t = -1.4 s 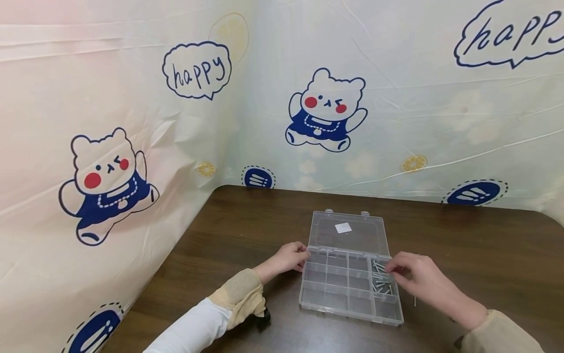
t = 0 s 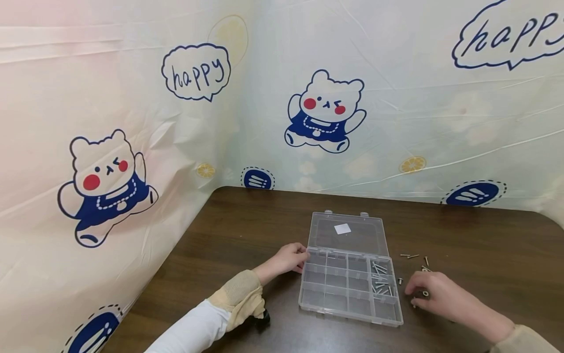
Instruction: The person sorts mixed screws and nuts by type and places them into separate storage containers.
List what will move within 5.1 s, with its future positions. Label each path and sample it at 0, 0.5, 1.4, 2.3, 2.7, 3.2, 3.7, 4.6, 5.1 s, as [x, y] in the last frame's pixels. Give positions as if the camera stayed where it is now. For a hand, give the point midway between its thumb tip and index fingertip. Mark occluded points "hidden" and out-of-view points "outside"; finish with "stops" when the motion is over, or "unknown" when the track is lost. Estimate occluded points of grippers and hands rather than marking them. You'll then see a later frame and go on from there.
long silver screw: [413, 303] [414, 303] [406, 290] [386, 297] [384, 306] [392, 312] stops
right hand: [402, 298] [405, 305] [400, 293] [381, 299] [378, 305] [379, 286] [392, 261] [399, 250] [398, 255]

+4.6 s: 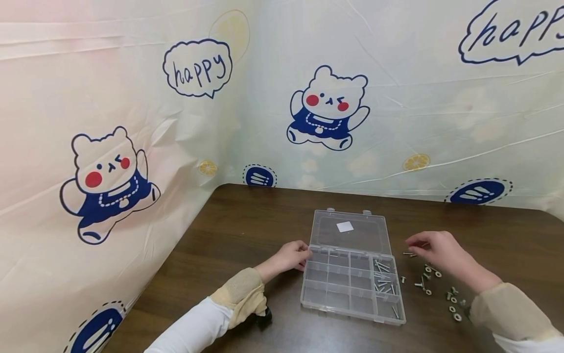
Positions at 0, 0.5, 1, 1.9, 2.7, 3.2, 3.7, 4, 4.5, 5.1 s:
long silver screw: [408, 253] [408, 253] [407, 252] [405, 251] [402, 243] [398, 252] [389, 272] [385, 286] hidden hidden
right hand: [402, 249] [401, 254] [399, 255] [398, 255] [396, 247] [392, 257] [384, 278] [384, 290] [394, 271] [414, 256]

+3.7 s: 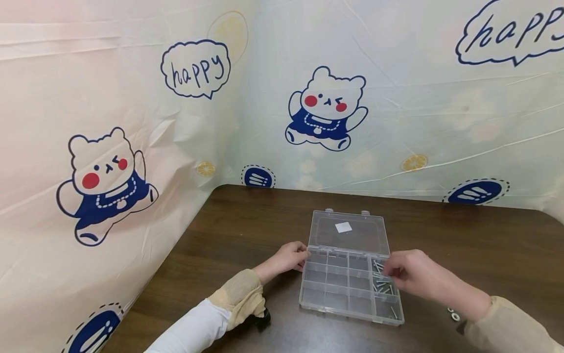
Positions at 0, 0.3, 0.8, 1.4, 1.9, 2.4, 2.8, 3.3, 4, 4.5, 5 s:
long silver screw: [388, 273] [384, 286] hidden hidden hidden hidden hidden hidden hidden hidden hidden
long silver screw: hidden hidden hidden hidden hidden hidden hidden [424, 260] [413, 252] [396, 257] [375, 269]
right hand: [382, 278] [383, 290] [392, 271] [412, 256] [415, 261] [420, 264] [422, 267] [419, 266] [407, 256] [391, 261] [369, 273]

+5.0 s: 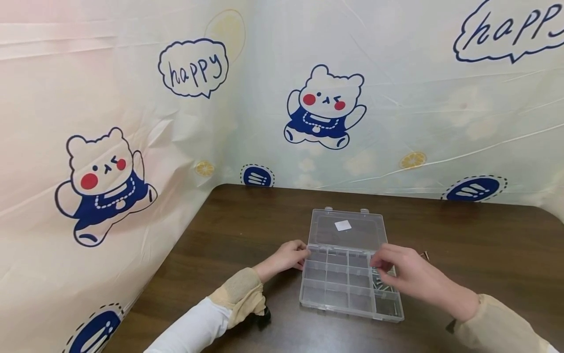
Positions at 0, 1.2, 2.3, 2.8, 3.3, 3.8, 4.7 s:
long silver screw: [375, 267] [361, 291] [358, 305] stops
right hand: [368, 271] [357, 292] [378, 270] [395, 263] [404, 274] [409, 280] [414, 280]

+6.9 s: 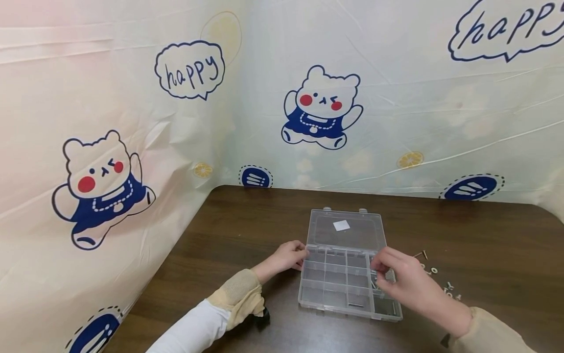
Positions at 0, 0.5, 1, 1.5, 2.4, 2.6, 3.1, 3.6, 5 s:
long silver screw: [375, 272] [362, 287] [359, 296] stops
right hand: [370, 274] [357, 290] [354, 298] [362, 280] [396, 252] [402, 249] [409, 251] [409, 257] [405, 254]

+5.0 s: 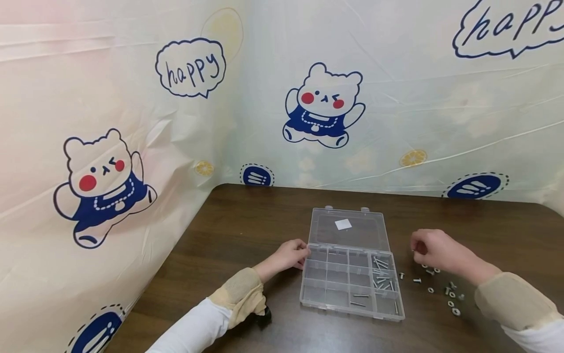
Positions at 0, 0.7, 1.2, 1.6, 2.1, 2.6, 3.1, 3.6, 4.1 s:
long silver screw: [413, 248] [388, 255] [370, 270] [359, 286] [357, 296] stops
right hand: [407, 253] [382, 260] [365, 274] [355, 289] [354, 286] [367, 280] [384, 265] [407, 251] [422, 253]

